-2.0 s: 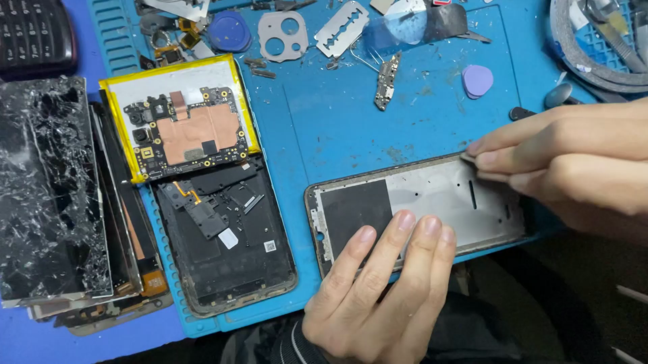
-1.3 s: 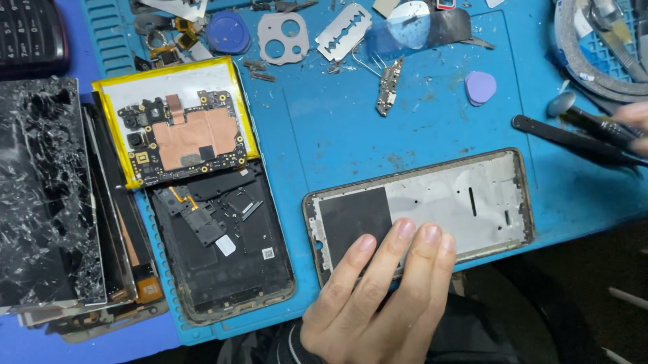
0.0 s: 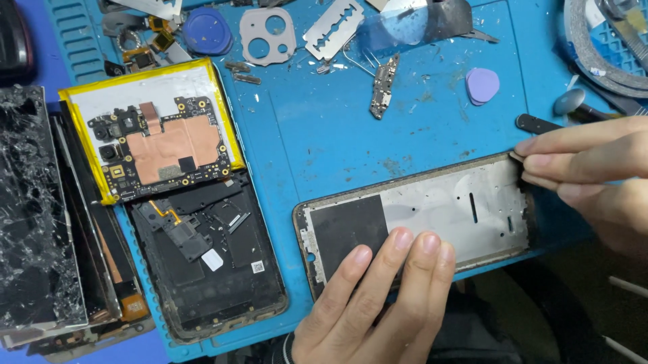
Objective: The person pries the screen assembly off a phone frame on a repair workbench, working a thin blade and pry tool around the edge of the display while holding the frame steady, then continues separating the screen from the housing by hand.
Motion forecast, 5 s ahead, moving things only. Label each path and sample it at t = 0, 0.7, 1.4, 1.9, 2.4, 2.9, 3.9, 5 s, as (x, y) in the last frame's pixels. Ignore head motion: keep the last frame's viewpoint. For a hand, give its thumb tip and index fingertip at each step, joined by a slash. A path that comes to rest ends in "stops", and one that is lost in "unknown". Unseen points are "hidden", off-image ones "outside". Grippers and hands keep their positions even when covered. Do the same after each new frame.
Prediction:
phone frame with silver plate: (415, 222) (412, 222) (409, 227) (432, 225) (517, 289) (537, 307) outside outside
double-ended metal pry tool: (518, 157) (513, 157) (436, 175) (504, 173) (571, 170) (563, 167) stops
left hand: (431, 269)/(454, 252) (426, 263)/(449, 250) (430, 257)/(449, 247) (446, 258)/(463, 245) (444, 332)/(414, 261) (446, 356)/(474, 264) outside/(469, 268) outside/(403, 299)
right hand: (553, 186)/(559, 196) (559, 175)/(563, 188) (503, 196)/(530, 207) (562, 201)/(516, 183) outside outside outside outside

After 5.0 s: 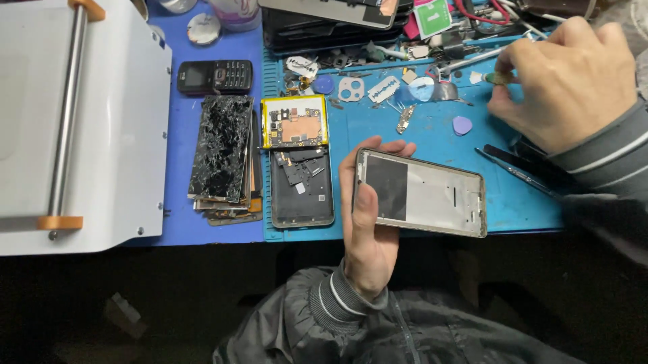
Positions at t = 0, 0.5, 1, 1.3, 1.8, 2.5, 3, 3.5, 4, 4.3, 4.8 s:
phone frame with silver plate: (420, 194) (413, 191) (448, 193) (440, 184) (436, 186) (438, 195) (443, 211) (450, 204) (445, 188) (446, 204) (437, 197)
small toothbrush: (498, 78) (430, 180) (424, 139) (463, 159) (470, 106) (432, 116) (395, 174) (406, 158) (446, 120) (416, 185) (417, 211)
left hand: (370, 186)/(379, 138) (322, 216)/(376, 132) (387, 231)/(426, 126) (368, 213)/(408, 119) (344, 220)/(402, 125) (334, 193)/(421, 129) (339, 180)/(428, 134) (346, 178)/(434, 128) (350, 198)/(434, 127) (345, 197)/(428, 127) (333, 186)/(418, 126)
right hand: (508, 78)/(519, 65) (461, 183)/(466, 157) (458, 132)/(448, 128) (488, 146)/(479, 139) (497, 105)/(497, 97) (437, 137)/(428, 133) (440, 134)/(432, 128) (429, 150)/(422, 148) (456, 145)/(446, 142) (461, 141)/(452, 137) (458, 162)/(448, 161)

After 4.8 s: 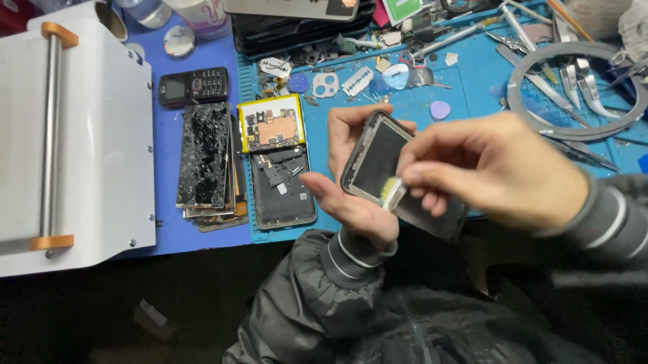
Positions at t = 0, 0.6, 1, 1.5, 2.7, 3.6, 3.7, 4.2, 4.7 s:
small toothbrush: (393, 194) (413, 162) (439, 147) (441, 226) (481, 175) (463, 223) (473, 188) (497, 188) (489, 175)
left hand: (298, 178)/(380, 108) (308, 159)/(379, 113) (329, 152)/(377, 117) (357, 144)/(376, 111) (369, 149)/(374, 111) stops
right hand: (428, 140)/(418, 141) (440, 145)/(432, 144) (453, 163)/(443, 161) (474, 180)/(462, 173) (493, 198)/(481, 193) (493, 189)/(483, 183) (487, 202)/(477, 195) (528, 164)/(517, 161) (494, 189)/(487, 185)

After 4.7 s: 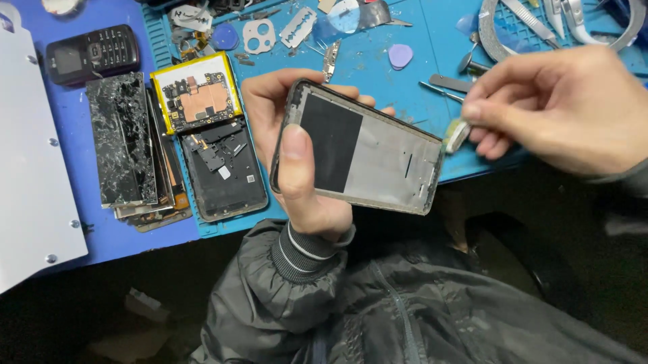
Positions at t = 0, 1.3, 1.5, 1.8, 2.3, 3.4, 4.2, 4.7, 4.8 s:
phone frame with silver plate: (359, 149) (347, 160) (372, 159) (371, 160) (365, 164) (362, 164) (366, 171) (368, 169) (362, 170)
small toothbrush: (457, 135) (484, 133) (484, 140) (489, 132) (441, 131) (425, 132) (455, 144) (451, 136) (371, 144)
left hand: (304, 137)/(311, 78) (294, 143)/(268, 100) (343, 155)/(287, 102) (376, 172)/(312, 99) (404, 191)/(412, 170) (397, 168)/(395, 178) (405, 179)/(405, 183) stops
right hand: (462, 151)/(455, 147) (504, 136)/(517, 118) (501, 152)/(511, 139) (517, 148)/(506, 118) (487, 139)/(448, 119) (437, 134)/(415, 132) (467, 142)/(470, 156) (473, 133)/(434, 137) (415, 145)/(373, 138)

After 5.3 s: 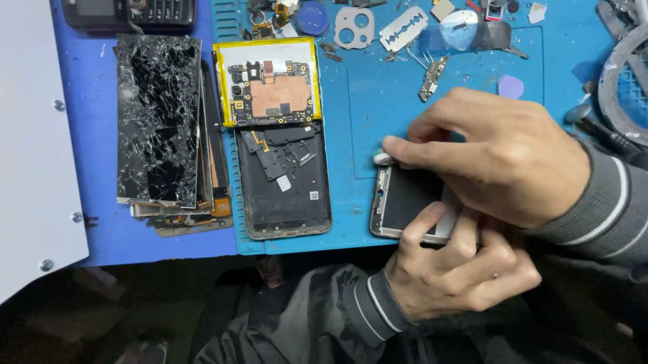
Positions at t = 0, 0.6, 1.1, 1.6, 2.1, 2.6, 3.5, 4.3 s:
phone frame with silver plate: (446, 200) (460, 207) (459, 207) (444, 204) (455, 203) (450, 205) (430, 204) (453, 206)
small toothbrush: (384, 159) (557, 186) (484, 172) (384, 157) (477, 170) (409, 159) (367, 152) (459, 172)
left hand: (502, 223)/(513, 230) (508, 224)/(511, 231) (505, 225)/(515, 231) (509, 228)/(523, 237) (506, 220)/(518, 232) (507, 226)/(524, 239) (511, 239)/(532, 243) (508, 236)/(527, 238)
right hand: (458, 173)/(409, 155) (561, 183)/(557, 204) (530, 181)/(490, 167) (453, 169)/(412, 151) (506, 181)/(472, 164) (455, 170)/(422, 153) (430, 161)/(389, 147) (515, 190)/(479, 171)

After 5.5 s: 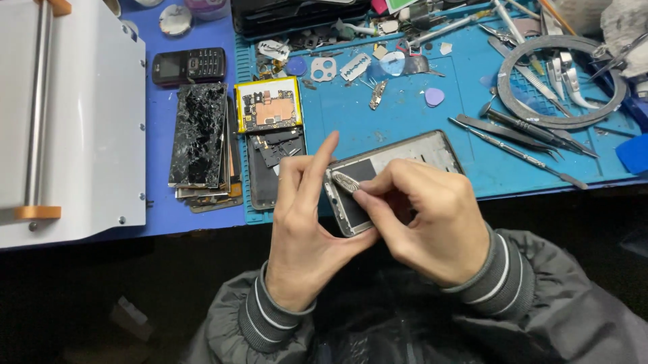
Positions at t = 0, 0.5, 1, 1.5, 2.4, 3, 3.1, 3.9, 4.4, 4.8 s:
phone frame with silver plate: (390, 177) (388, 174) (386, 181) (384, 179) (388, 176) (405, 176) (405, 176) (417, 169) (415, 164) (406, 209)
small toothbrush: (345, 182) (348, 200) (437, 162) (412, 161) (402, 145) (604, 79) (575, 76) (571, 64) stops
flat metal scalpel: (567, 140) (567, 140) (567, 140) (567, 140) (567, 140) (567, 140) (570, 135) (586, 109) (591, 171) (594, 216)
left hand: (376, 223)/(337, 134) (377, 224)/(344, 147) (378, 225)/(341, 153) (380, 224)/(343, 150) (380, 225)/(344, 141) (369, 219)/(363, 127) (390, 221)/(377, 125) (460, 185)/(464, 163) (464, 182)/(469, 154) (500, 226)/(480, 172)
right hand: (369, 203)/(375, 200) (390, 200)/(392, 194) (443, 180)/(443, 173) (424, 177)/(424, 168) (422, 160)/(426, 156) (628, 101)/(632, 82) (606, 86)/(614, 69) (610, 135)/(606, 115) outside (564, 219)/(584, 204)

